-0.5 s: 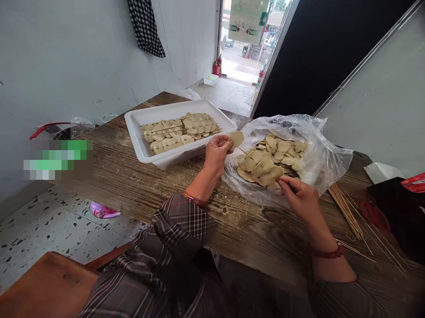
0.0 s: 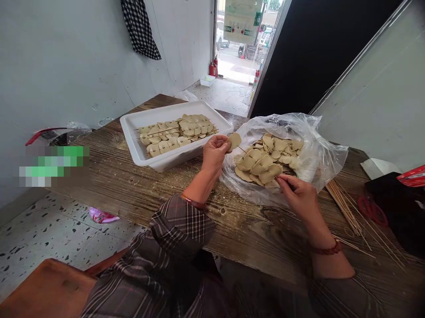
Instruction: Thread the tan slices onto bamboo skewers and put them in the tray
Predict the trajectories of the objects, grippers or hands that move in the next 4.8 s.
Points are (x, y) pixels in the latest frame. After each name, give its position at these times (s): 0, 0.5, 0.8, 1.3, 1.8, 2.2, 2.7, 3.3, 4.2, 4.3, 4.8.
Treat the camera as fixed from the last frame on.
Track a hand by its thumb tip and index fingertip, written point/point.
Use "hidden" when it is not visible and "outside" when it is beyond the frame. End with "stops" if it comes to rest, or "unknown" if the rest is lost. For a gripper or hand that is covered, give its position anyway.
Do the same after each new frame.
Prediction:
round tan slice: (234, 140) (235, 143) (238, 145) (236, 145) (234, 146) (236, 146) (239, 145) (241, 144) (240, 147) stops
left hand: (232, 143)/(227, 141) (235, 145)/(233, 144) (238, 147)/(236, 146) (235, 146)/(228, 144) (235, 144)/(228, 145) (237, 146)/(230, 146) (237, 148)/(233, 145) (239, 151)/(234, 147) (246, 147)/(243, 147) (246, 148)/(242, 146) (249, 149)/(245, 149)
right hand: (278, 180)/(274, 178) (278, 181)/(273, 178) (278, 181)/(273, 177) (277, 181)/(273, 179) (277, 181)/(273, 179) (275, 181)/(271, 180) (275, 181)/(271, 179) (275, 181)/(270, 180) (270, 181)/(265, 180) stops

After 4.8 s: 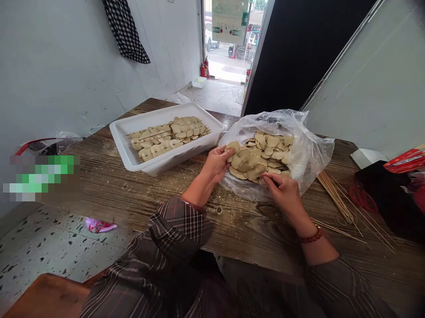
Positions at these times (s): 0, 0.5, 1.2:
round tan slice: (233, 148) (240, 142) (238, 141)
left hand: (240, 148)/(237, 148) (233, 139)/(241, 146) (250, 155)/(248, 157)

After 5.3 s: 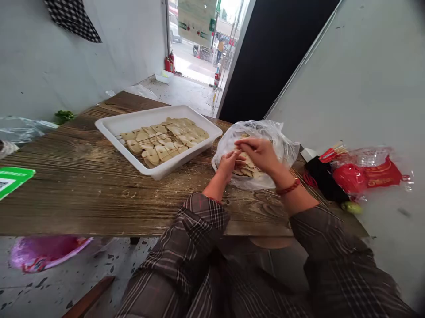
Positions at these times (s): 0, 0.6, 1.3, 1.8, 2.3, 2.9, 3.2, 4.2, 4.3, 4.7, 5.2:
thin bamboo skewer: hidden hidden hidden hidden (290, 205) (279, 169) (265, 179) (266, 182) (265, 182) (271, 170) (279, 201)
round tan slice: hidden hidden hidden hidden hidden hidden hidden hidden hidden (242, 157) (212, 186)
right hand: (241, 145)/(233, 146) (278, 193)/(276, 192) (275, 196)/(276, 200) (274, 195)/(274, 194) (273, 191)/(273, 194) (273, 154)/(267, 152) (261, 155)/(257, 155) (260, 155)/(256, 156) (260, 156)/(254, 157) (270, 158)/(263, 158) (281, 208)/(276, 209)

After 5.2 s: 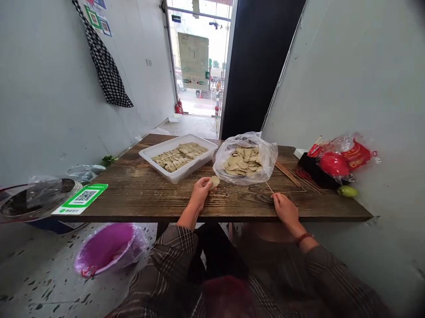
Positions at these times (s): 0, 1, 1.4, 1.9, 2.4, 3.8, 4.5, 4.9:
thin bamboo skewer: (273, 193) (275, 192) (273, 194) (277, 191) (282, 189) (258, 181) (253, 180) (254, 182)
round tan slice: (214, 182) (228, 184) (238, 179) (240, 176) (245, 167) (237, 155) (233, 157) (234, 158)
left hand: (216, 181)/(213, 180) (230, 185)/(228, 182) (241, 179)/(237, 176) (242, 179)/(238, 175) (245, 168)/(242, 166) (236, 156)/(233, 155) stops
right hand: (275, 198)/(273, 200) (276, 195)/(274, 196) (273, 195)/(271, 196) (277, 192)/(271, 193) (282, 191)/(276, 191) (245, 169)/(240, 168) (243, 172)/(238, 171) (243, 172)/(238, 171)

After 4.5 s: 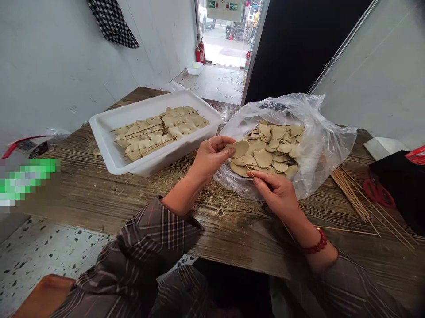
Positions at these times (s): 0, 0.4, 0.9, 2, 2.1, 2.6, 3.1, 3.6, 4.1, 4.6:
thin bamboo skewer: (270, 202) (271, 204) (270, 201) (271, 195) (271, 195) (268, 196) (270, 198) (272, 204) (270, 201) (287, 184)
round tan slice: (239, 148) (241, 150) (243, 153) (243, 153) (243, 154) (245, 157) (246, 156) (252, 162) (247, 155) (272, 144)
left hand: (239, 150)/(237, 145) (241, 151)/(239, 147) (243, 154)/(240, 150) (241, 151)/(238, 150) (241, 152)/(239, 151) (244, 154)/(241, 152) (242, 156)/(241, 152) (253, 161)/(247, 159) (248, 152)/(242, 159) (243, 162)/(244, 158)
right hand: (255, 179)/(245, 174) (254, 178)/(245, 174) (254, 177)/(246, 172) (255, 179)/(246, 173) (255, 179)/(246, 173) (255, 177)/(246, 172) (253, 175)/(245, 172) (255, 172)/(250, 177) (253, 174)/(244, 174) (281, 160)/(271, 157)

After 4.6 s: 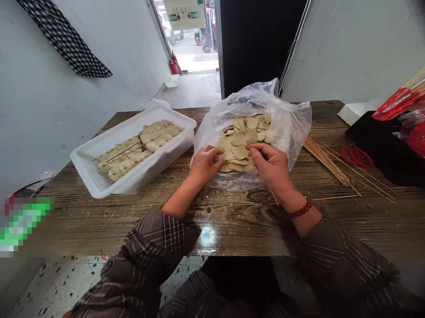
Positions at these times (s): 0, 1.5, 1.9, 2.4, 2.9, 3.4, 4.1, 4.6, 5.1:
thin bamboo skewer: (262, 171) (249, 187) (249, 187) (249, 188) (248, 185) (249, 185) (249, 185) (249, 181) (249, 182)
round tan slice: (240, 139) (225, 162) (226, 163) (226, 162) (226, 160) (227, 160) (227, 160) (228, 157) (224, 159)
round tan slice: hidden (202, 144) (204, 144) (209, 145) (204, 146) (208, 147) (214, 148) stops
left hand: (223, 161)/(223, 157) (200, 144)/(199, 142) (201, 145)/(200, 143) (209, 148)/(206, 147) (201, 146)/(200, 145) (205, 148)/(205, 147) (211, 153)/(209, 141) (213, 148)/(215, 145) (218, 155)/(213, 151)
right hand: (250, 151)/(243, 150) (233, 175)/(228, 175) (233, 175)/(228, 175) (233, 173)/(228, 174) (234, 174)/(228, 173) (234, 174)/(228, 173) (233, 173)/(228, 173) (233, 169)/(230, 170) (232, 168)/(229, 171)

